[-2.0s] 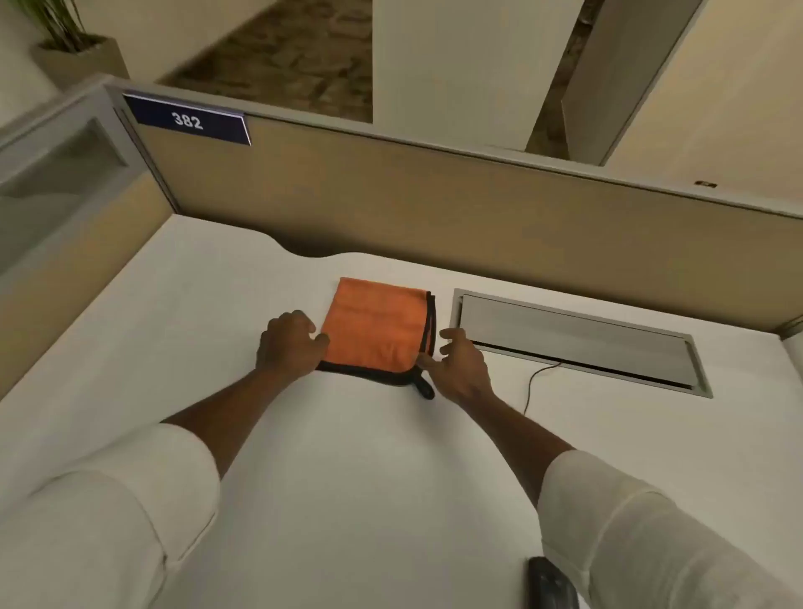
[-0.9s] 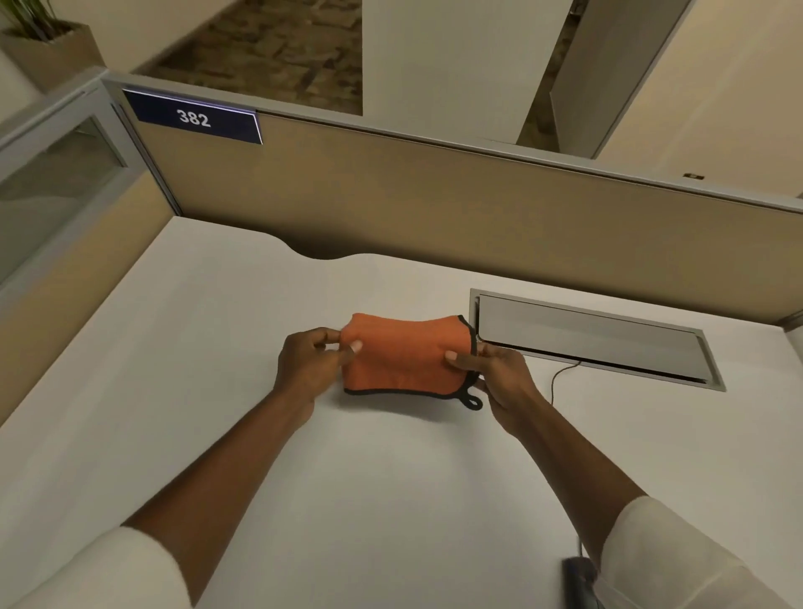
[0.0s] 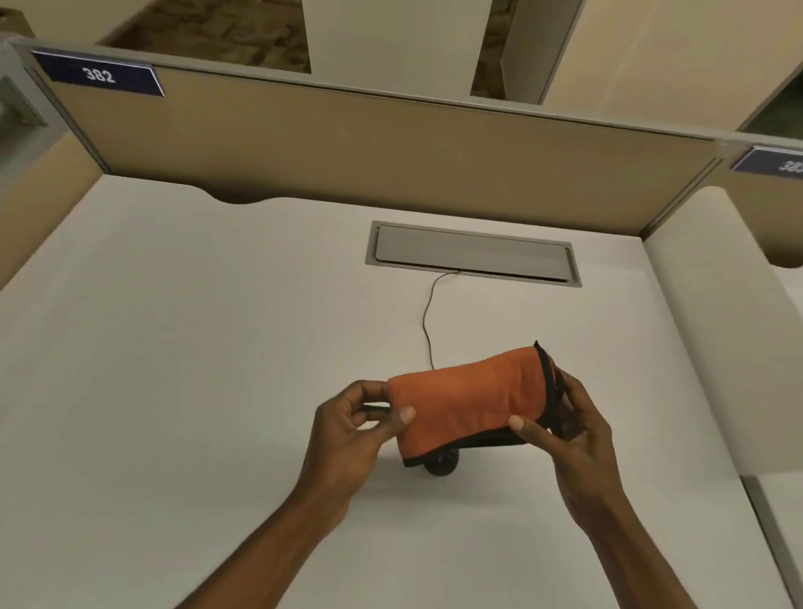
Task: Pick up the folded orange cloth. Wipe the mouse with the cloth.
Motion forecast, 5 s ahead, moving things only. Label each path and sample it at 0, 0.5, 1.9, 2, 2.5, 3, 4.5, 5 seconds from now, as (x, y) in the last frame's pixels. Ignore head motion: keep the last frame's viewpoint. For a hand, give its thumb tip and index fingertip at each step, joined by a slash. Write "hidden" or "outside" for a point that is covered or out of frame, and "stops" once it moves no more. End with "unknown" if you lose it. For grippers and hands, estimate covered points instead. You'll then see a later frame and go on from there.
orange cloth with black trim: (472, 402) (508, 467) (474, 461) (471, 459) (467, 451) (467, 434) (469, 457) (470, 424)
left hand: (413, 410)/(399, 395) (476, 506)/(450, 492) (445, 474)/(438, 409) (445, 475)/(436, 408) (445, 475)/(437, 409) (445, 481)/(437, 408) (445, 481)/(436, 409) (446, 479)/(431, 406)
right hand: (510, 419)/(537, 367) (514, 462)/(578, 418) (456, 465)/(467, 419) (457, 464)/(465, 419) (464, 442)/(457, 418) (468, 418)/(452, 405) (467, 459)/(464, 432) (463, 413)/(454, 395)

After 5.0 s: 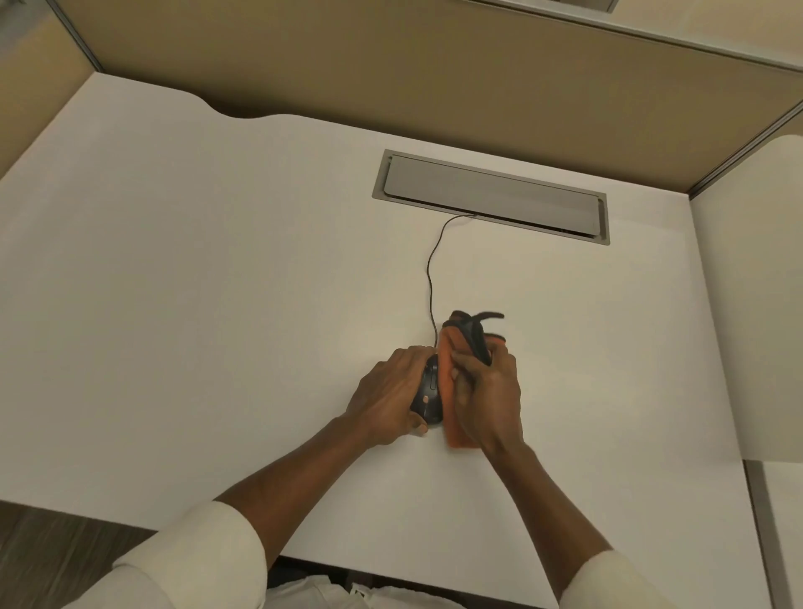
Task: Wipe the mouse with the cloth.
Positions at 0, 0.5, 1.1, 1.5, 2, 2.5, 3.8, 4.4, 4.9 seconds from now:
orange cloth with black trim: (463, 377) (458, 375) (454, 393) (454, 373) (460, 373) (454, 433) (454, 373) (479, 459) (464, 436)
left hand: (431, 428)/(425, 354) (430, 428)/(429, 354) (431, 427)/(431, 353) (427, 439)/(428, 354) (438, 441)/(426, 353) (440, 434)/(433, 356) (442, 440)/(430, 356) (434, 443)/(426, 347) (435, 401)/(428, 381)
right hand: (457, 365)/(450, 346) (449, 357)/(443, 343) (448, 375)/(437, 364) (445, 363)/(439, 357) (448, 353)/(454, 347) (450, 428)/(449, 396) (449, 365)/(442, 355) (479, 440)/(476, 419) (490, 414)/(488, 384)

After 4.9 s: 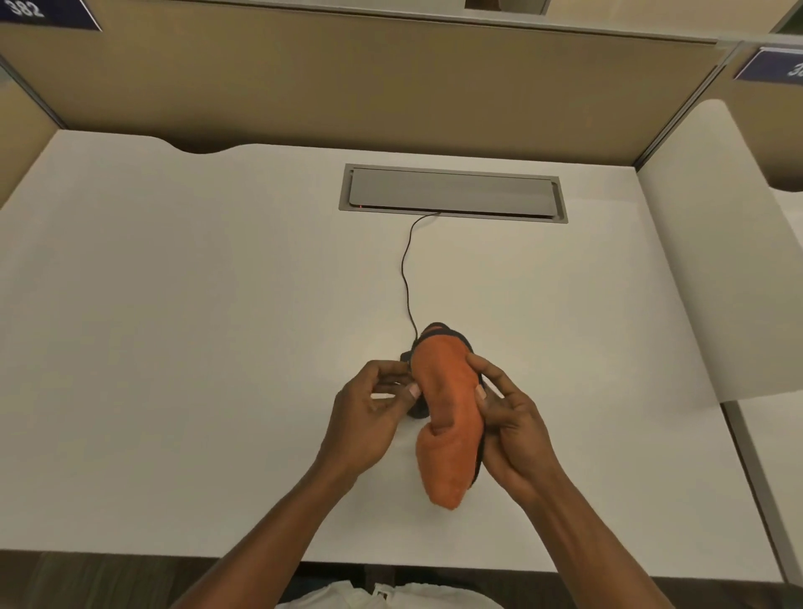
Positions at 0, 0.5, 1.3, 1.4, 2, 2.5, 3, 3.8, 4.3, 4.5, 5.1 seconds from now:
orange cloth with black trim: (448, 414) (380, 435) (395, 391) (394, 392) (399, 393) (400, 408) (397, 379) (394, 382) (414, 433) (406, 419) (395, 403)
left hand: (416, 386)/(408, 368) (363, 396)/(382, 402) (388, 350)/(370, 350) (390, 350)/(369, 351) (404, 354)/(369, 350) (404, 369)/(368, 364) (408, 342)/(373, 337) (399, 346)/(371, 339) (420, 404)/(374, 384) (407, 383)/(374, 366) (387, 372)/(362, 369)
right hand: (469, 391)/(464, 363) (389, 425)/(386, 403) (431, 409)/(427, 348) (435, 411)/(424, 353) (429, 409)/(422, 355) (430, 407)/(426, 357) stops

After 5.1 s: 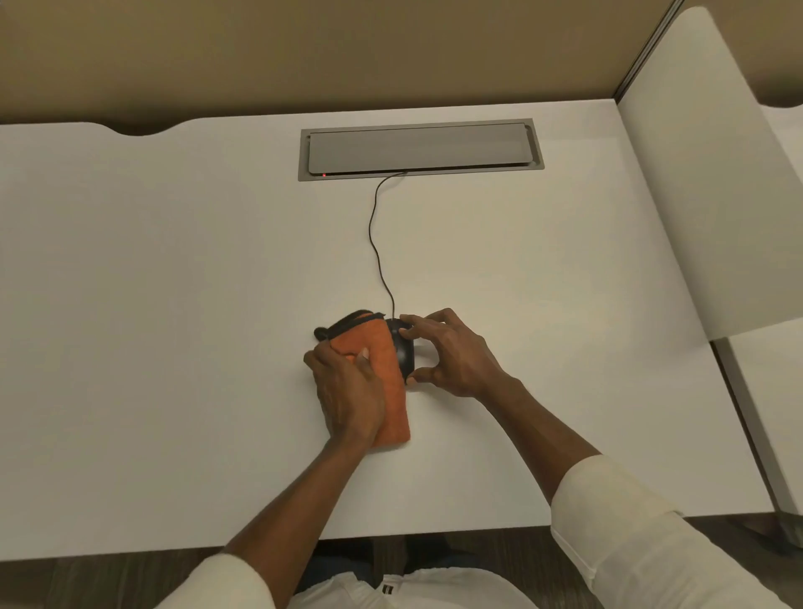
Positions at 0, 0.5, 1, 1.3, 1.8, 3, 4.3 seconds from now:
orange cloth with black trim: (373, 378) (380, 390) (375, 352) (386, 405) (362, 383) (366, 436) (446, 336)
left hand: (360, 347)/(335, 347) (370, 355)/(343, 350) (367, 318)/(344, 314) (374, 370)/(351, 370) (353, 349)/(325, 346) (329, 396)/(325, 400) (407, 391)/(381, 312)
right hand: (409, 378)/(404, 328) (410, 375)/(402, 330) (409, 378)/(402, 331) (408, 376)/(403, 328) (408, 378)/(404, 330) (408, 396)/(393, 374) (433, 328)/(435, 298)

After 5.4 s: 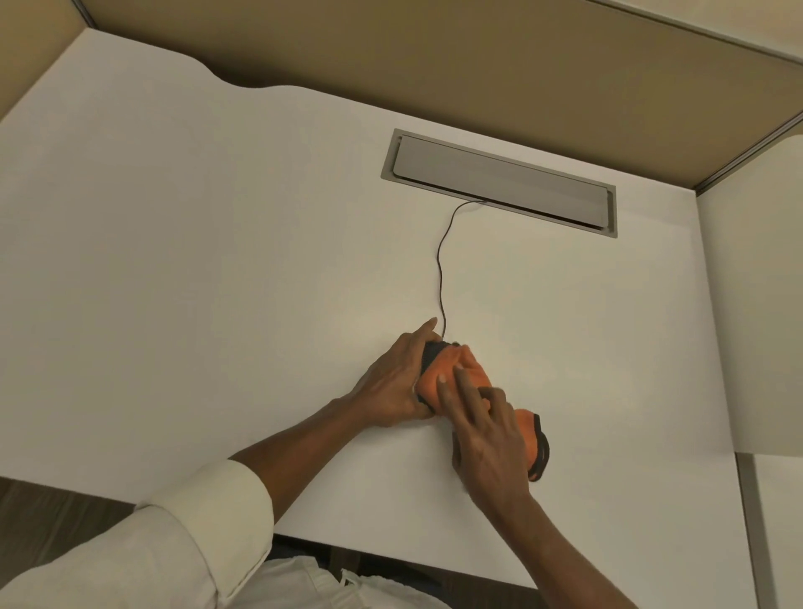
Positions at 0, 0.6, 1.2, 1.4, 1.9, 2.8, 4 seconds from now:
orange cloth with black trim: (483, 404) (479, 396) (479, 388) (485, 422) (480, 406) (490, 462) (496, 438)
left hand: (444, 413)/(430, 323) (448, 414)/(431, 314) (447, 413)/(436, 315) (449, 412)/(434, 318) (450, 414)/(439, 320) (437, 411)/(441, 342) (439, 417)/(437, 334)
right hand: (472, 430)/(451, 380) (461, 413)/(446, 370) (457, 396)/(444, 365) (473, 461)/(453, 396) (464, 416)/(457, 366) (453, 534)/(460, 451) (490, 448)/(477, 407)

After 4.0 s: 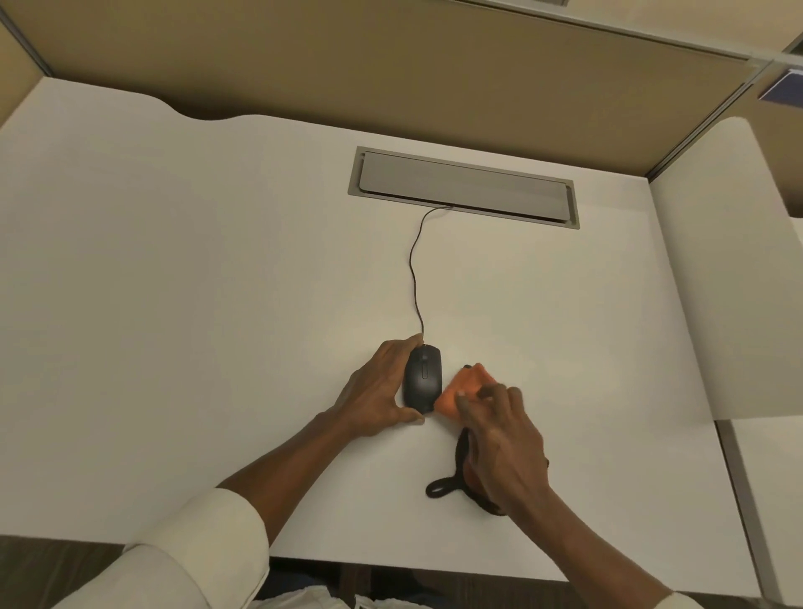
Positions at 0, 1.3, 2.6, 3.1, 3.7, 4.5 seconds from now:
orange cloth with black trim: (483, 433) (450, 374) (463, 379) (462, 445) (471, 495) (503, 431)
left hand: (426, 419)/(417, 339) (429, 419)/(408, 324) (431, 421)/(416, 329) (432, 422)/(418, 330) (433, 422)/(420, 326) (447, 378)/(462, 393)
right hand: (479, 444)/(462, 405) (447, 387)/(434, 365) (464, 363)/(448, 334) (453, 449)/(446, 400) (473, 467)/(451, 423) (524, 409)/(513, 373)

